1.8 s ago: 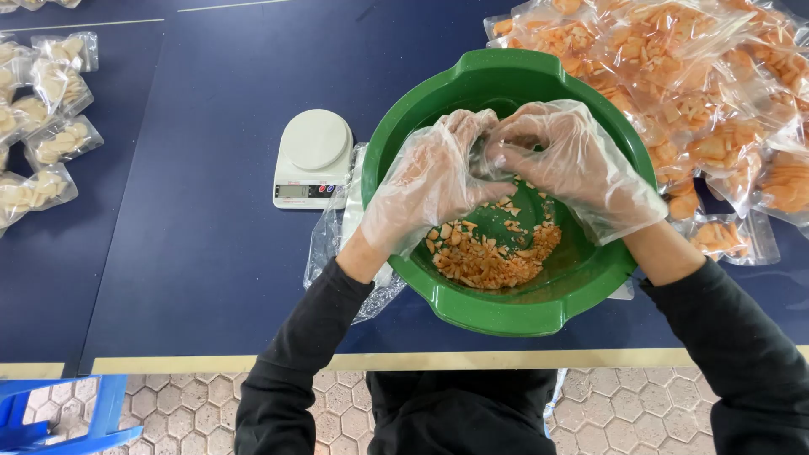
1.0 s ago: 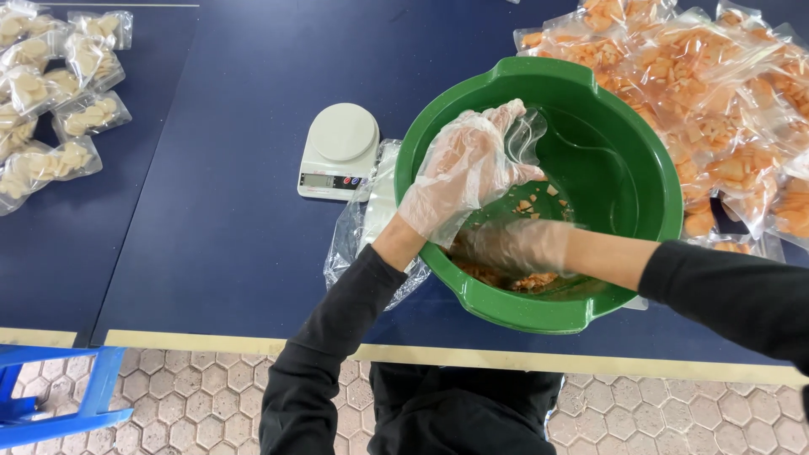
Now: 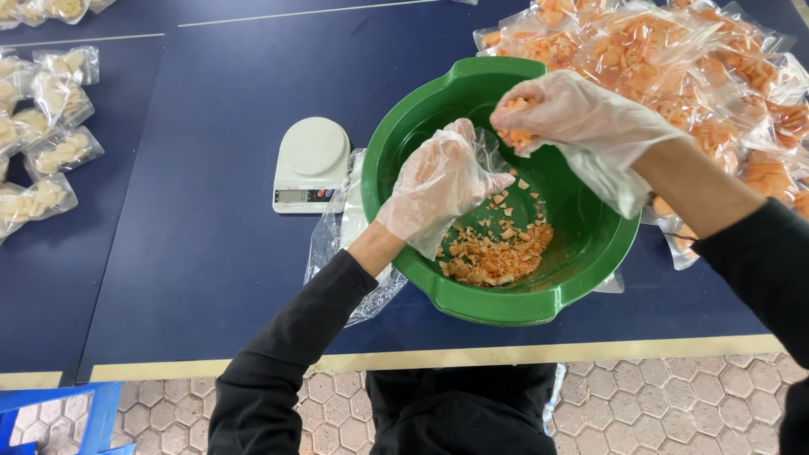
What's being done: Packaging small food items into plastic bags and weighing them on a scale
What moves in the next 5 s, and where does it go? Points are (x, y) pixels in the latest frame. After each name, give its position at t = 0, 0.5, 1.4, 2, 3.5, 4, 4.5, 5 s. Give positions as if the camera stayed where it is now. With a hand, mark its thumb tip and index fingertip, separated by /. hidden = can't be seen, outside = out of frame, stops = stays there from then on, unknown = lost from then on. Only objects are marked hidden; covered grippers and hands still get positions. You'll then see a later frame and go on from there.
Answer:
small clear plastic bag: (488, 154) (488, 151) (487, 146) (474, 132) (497, 162) (495, 166) stops
handful of orange chips: (513, 124) (493, 136) hidden hidden hidden hidden hidden hidden
left hand: (516, 179)/(467, 158) (511, 168)/(470, 146) (513, 168)/(470, 144) (509, 154)/(462, 123) (522, 190)/(480, 161) (523, 198)/(476, 169) (514, 201)/(477, 168) (521, 168)/(487, 149)
right hand: (493, 124)/(496, 128) (475, 116)/(487, 138) (490, 106)/(478, 106) (501, 230)/(495, 197) (501, 147)/(505, 148) (515, 137)/(510, 152) (516, 138)/(496, 134) (501, 155)/(487, 167)

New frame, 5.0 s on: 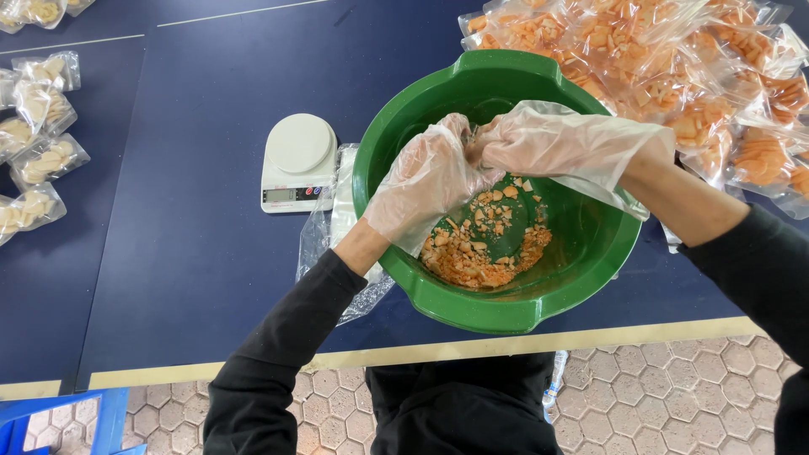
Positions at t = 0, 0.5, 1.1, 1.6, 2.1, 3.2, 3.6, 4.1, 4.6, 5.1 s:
small clear plastic bag: (475, 157) (470, 144) (461, 146) (460, 145) (466, 133) (461, 129) (452, 138) (458, 151) (481, 158) (472, 160)
handful of orange chips: hidden hidden hidden hidden hidden hidden hidden hidden (516, 111) (493, 120)
left hand: (505, 158)/(471, 139) (490, 159)/(456, 128) (492, 150)/(467, 134) (502, 159)/(469, 98) (505, 151)/(486, 101) (492, 153)/(458, 95) (474, 167)/(446, 100) (472, 178)/(458, 121) (506, 196)/(461, 159) (503, 176)/(467, 137)
right hand: (483, 145)/(471, 157) (469, 127)/(503, 143) (435, 127)/(447, 155) (465, 117)/(502, 136) (465, 85)/(486, 129) (490, 92)/(483, 123) (506, 245)/(443, 204) (480, 245)/(491, 250) (509, 137)/(510, 131) (485, 146)/(488, 144)

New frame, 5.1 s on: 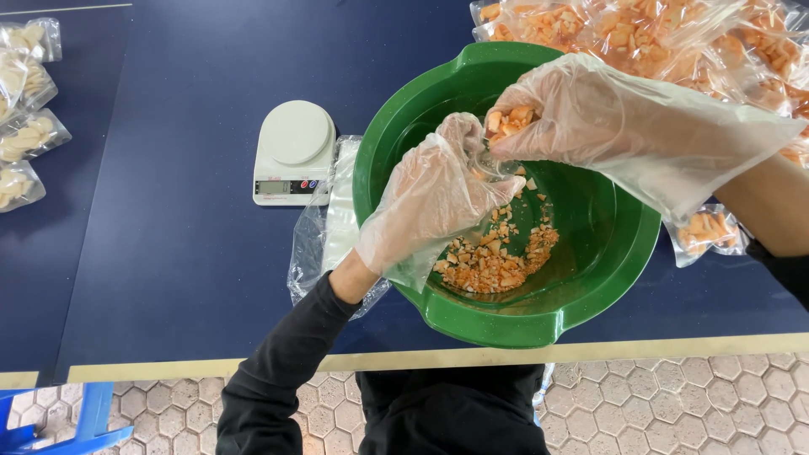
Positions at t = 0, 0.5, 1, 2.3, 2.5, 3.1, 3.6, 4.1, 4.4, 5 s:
small clear plastic bag: (484, 164) (490, 168) (493, 163) (481, 144) (480, 146) (479, 155) (489, 166) (485, 170) stops
handful of orange chips: (509, 121) (502, 136) hidden hidden hidden hidden hidden hidden hidden hidden
handful of orange chips: hidden hidden hidden hidden hidden hidden (534, 147) (491, 137) (489, 147) hidden
left hand: (518, 184)/(480, 140) (520, 188)/(483, 153) (524, 191)/(473, 150) (502, 183)/(456, 113) (507, 181)/(455, 106) (501, 191)/(455, 121) (495, 187)/(446, 152) (508, 201)/(467, 160) (510, 197)/(463, 164) (511, 195)/(462, 170)
right hand: (499, 149)/(501, 147) (513, 159)/(496, 151) (506, 134)/(495, 137) (527, 55)/(518, 89) (515, 190)/(504, 175) (492, 261)/(465, 260) (522, 161)/(512, 160) (486, 155)/(496, 160) (496, 142)/(485, 152) (492, 129)/(483, 139)

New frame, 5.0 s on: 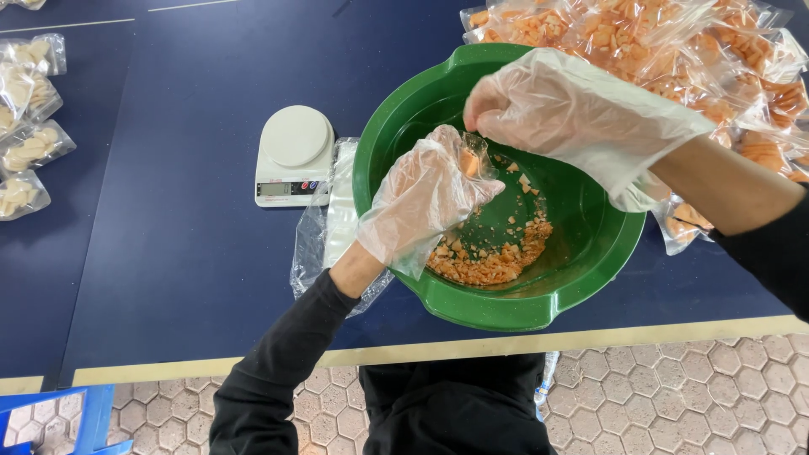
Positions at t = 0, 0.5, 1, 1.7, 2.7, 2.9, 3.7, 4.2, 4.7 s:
small clear plastic bag: (473, 159) (472, 159) (475, 160) (487, 171) (476, 167) (468, 171) (475, 145) (462, 147) (464, 146)
left hand: (503, 184)/(456, 163) (506, 178)/(467, 143) (506, 183)/(487, 121) (472, 139)/(470, 143) (458, 139)/(466, 147) (462, 143)/(467, 150) (460, 128)/(464, 128) (452, 135)/(459, 125) (444, 121)/(453, 122)
right hand: (482, 120)/(474, 132) (463, 130)/(486, 163) (493, 141)/(494, 165) (509, 148)/(496, 139) (495, 144)/(502, 160) (483, 158)/(491, 180) (500, 145)/(483, 124) (479, 158)/(453, 135) (492, 150)/(486, 137)

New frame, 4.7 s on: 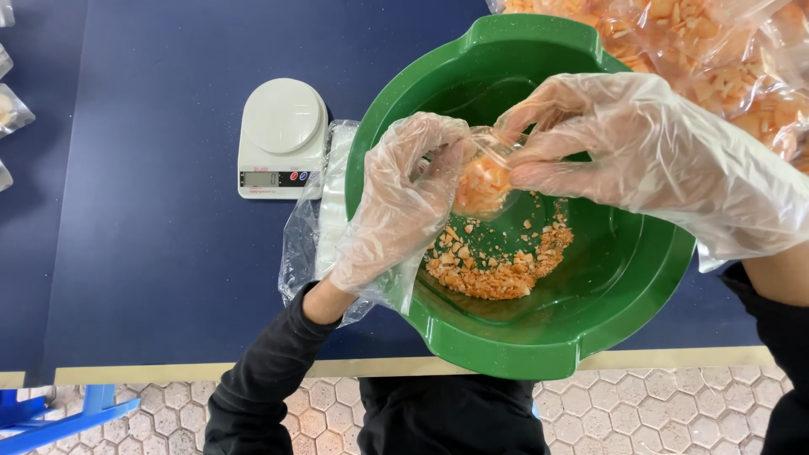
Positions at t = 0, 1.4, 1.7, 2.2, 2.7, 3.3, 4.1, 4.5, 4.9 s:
small clear plastic bag: (482, 177) (470, 174) (478, 164) (492, 204) (479, 178) (482, 186) (472, 169) stops
handful of orange chips: hidden hidden hidden (541, 129) (531, 133) (517, 130) (476, 118) hidden hidden
left hand: (458, 142)/(469, 143) (447, 133)/(451, 136) (442, 130)/(447, 133) (463, 172)/(465, 196) (455, 148)/(455, 141) (523, 233)/(486, 168) (507, 206)/(455, 162) (505, 205)/(454, 163) (504, 198)/(450, 163)
right hand: (518, 186)/(511, 170) (448, 245)/(451, 230) (478, 236)/(477, 236) (525, 159)/(519, 148) (511, 156)/(509, 154) (486, 158)/(502, 150) (473, 130)/(471, 111) (494, 123)/(477, 132) (487, 128)/(482, 141)

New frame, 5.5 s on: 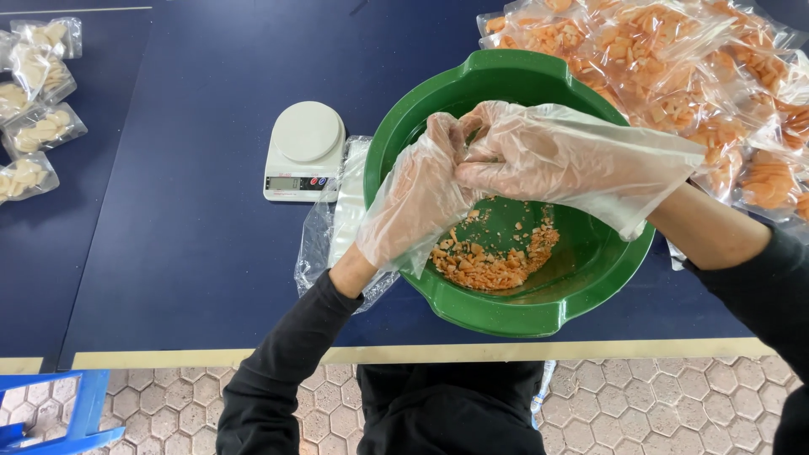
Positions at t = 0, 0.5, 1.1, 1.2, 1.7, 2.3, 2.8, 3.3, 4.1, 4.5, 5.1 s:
small clear plastic bag: (465, 164) (390, 110) (306, 108) (308, 108) (299, 115) (299, 115) (299, 115) (310, 115) (480, 155) (471, 180) (458, 194)
left hand: (477, 168)/(459, 149) (422, 81)/(362, 65) (305, 64)/(267, 75) (305, 83)/(275, 82) (229, 76)/(224, 102) (192, 125)/(194, 129) (219, 94)/(221, 98) (267, 76)/(271, 84) (476, 123)/(468, 115) (482, 137)/(483, 112) (468, 165)/(468, 156)
right hand: (455, 167)/(477, 186) (524, 102)/(504, 106) (495, 165)/(487, 161) (496, 166)/(486, 162) (495, 163)/(485, 157) (495, 164)/(485, 159) (496, 167)/(486, 160) (497, 170)/(488, 164) (522, 132)/(519, 112) (496, 169)/(492, 148) (488, 186)/(474, 179)

